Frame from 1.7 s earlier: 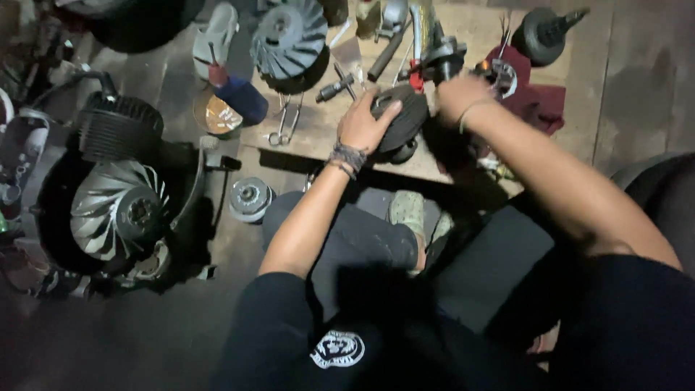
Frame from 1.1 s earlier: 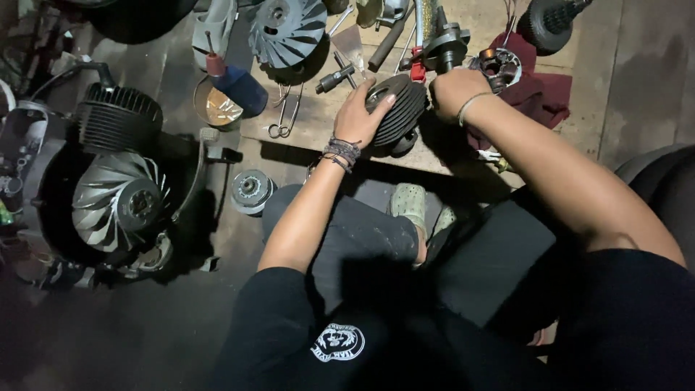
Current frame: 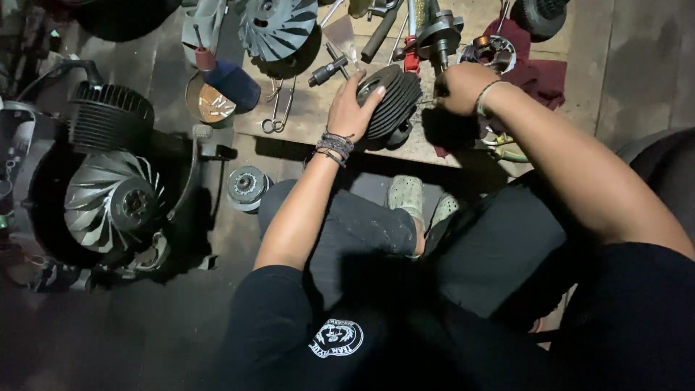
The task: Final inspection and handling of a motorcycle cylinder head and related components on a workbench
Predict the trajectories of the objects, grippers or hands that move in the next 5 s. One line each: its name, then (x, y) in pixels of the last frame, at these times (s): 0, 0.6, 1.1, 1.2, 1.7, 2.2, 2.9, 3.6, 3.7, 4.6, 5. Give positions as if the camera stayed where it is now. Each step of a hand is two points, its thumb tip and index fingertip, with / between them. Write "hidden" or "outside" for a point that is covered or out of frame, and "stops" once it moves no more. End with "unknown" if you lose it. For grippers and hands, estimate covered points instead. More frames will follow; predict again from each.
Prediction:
right hand: (442, 102)/(448, 92) (440, 98)/(444, 91) (434, 101)/(442, 95) (438, 95)/(443, 87) (425, 102)/(431, 96) (427, 101)/(435, 92) (437, 93)/(443, 85) (440, 68)/(445, 64) (450, 78)/(461, 69) (437, 82)/(443, 80) (447, 70)/(453, 72)

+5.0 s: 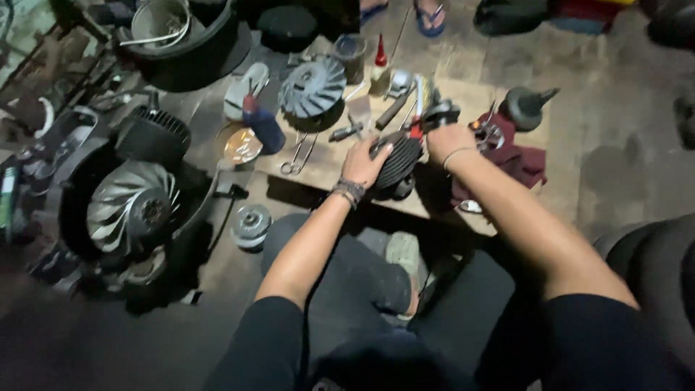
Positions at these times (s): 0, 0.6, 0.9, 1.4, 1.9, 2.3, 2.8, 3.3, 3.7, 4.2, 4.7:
right hand: (438, 144)/(442, 147) (434, 157)/(443, 147) (424, 156)/(432, 153) (429, 145)/(437, 144) (443, 150)/(454, 145) (428, 154)/(438, 148) (438, 153)/(452, 147) (431, 160)/(438, 154) (432, 152)/(437, 145) (423, 154)/(437, 150) (423, 148)/(437, 143)

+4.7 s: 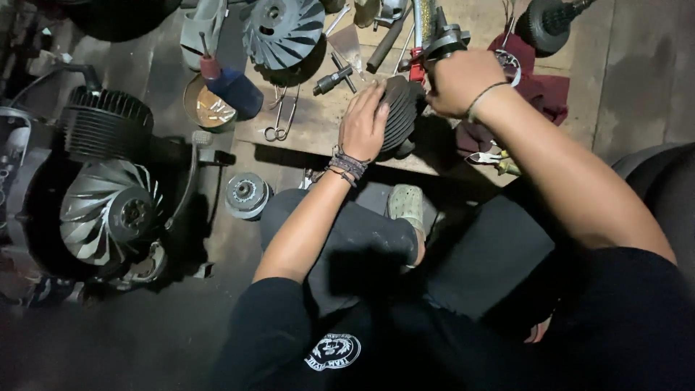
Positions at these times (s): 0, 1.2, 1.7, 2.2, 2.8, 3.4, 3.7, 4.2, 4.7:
right hand: (435, 95)/(453, 85) (450, 99)/(466, 87) (448, 102)/(465, 92) (458, 90)/(471, 82) (438, 84)/(447, 85) (435, 101)/(453, 94) (423, 108)/(441, 95) (428, 101)/(442, 91) (433, 92)/(446, 84)

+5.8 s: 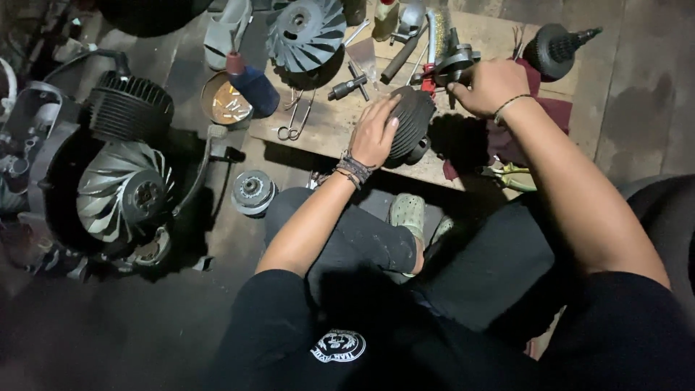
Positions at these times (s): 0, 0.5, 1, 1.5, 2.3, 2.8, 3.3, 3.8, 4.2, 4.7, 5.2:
thin metal scraping tool: (440, 90) hidden hidden hidden (438, 104) (451, 103) (448, 112) (447, 114) (438, 124) hidden hidden
right hand: (456, 87)/(472, 83) (441, 108)/(456, 98) (439, 101)/(446, 101) (432, 117)/(444, 110) (447, 107)/(464, 103) (464, 97)/(484, 91) (463, 110)/(476, 109) (465, 111)/(474, 106) (451, 125)/(459, 118) (445, 123)/(452, 117) (440, 122)/(451, 116)

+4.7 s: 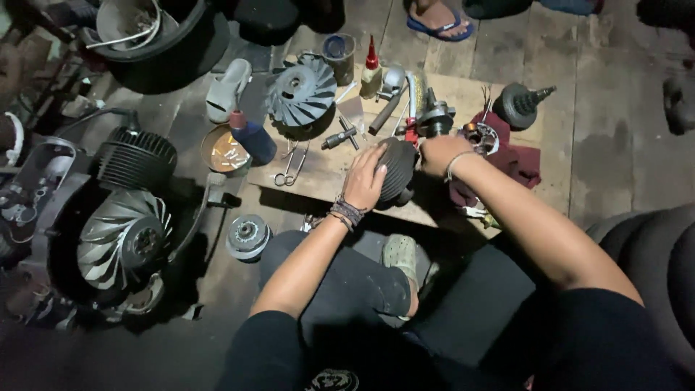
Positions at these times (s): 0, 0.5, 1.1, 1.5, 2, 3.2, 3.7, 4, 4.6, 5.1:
left hand: (384, 167)/(387, 145) (384, 167)/(386, 145) (383, 168)/(386, 146) (385, 168)/(385, 146) (384, 167)/(386, 146) (389, 164)/(389, 142) (390, 161)/(395, 140) (390, 162)/(397, 143) (397, 164)/(392, 152) (391, 164)/(382, 160)
right hand: (428, 165)/(435, 159) (424, 164)/(433, 159) (420, 168)/(427, 164) (441, 141)/(447, 144) (445, 156)/(456, 151) (424, 162)/(431, 158) (430, 146)/(432, 149) (442, 146)/(449, 148) (423, 159)/(435, 152) (435, 155)/(444, 156)

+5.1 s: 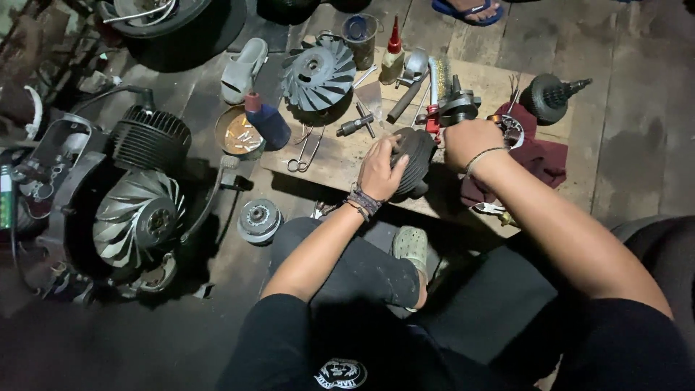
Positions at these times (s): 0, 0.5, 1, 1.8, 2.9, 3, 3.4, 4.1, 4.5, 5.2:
right hand: (455, 147)/(464, 148) (459, 136)/(470, 133) (448, 145)/(462, 136) (458, 143)/(467, 145) (443, 152)/(453, 144) (448, 139)/(455, 139) (443, 143)/(450, 139) (436, 155)/(444, 151) (437, 150)/(447, 143) (453, 141)/(462, 133)

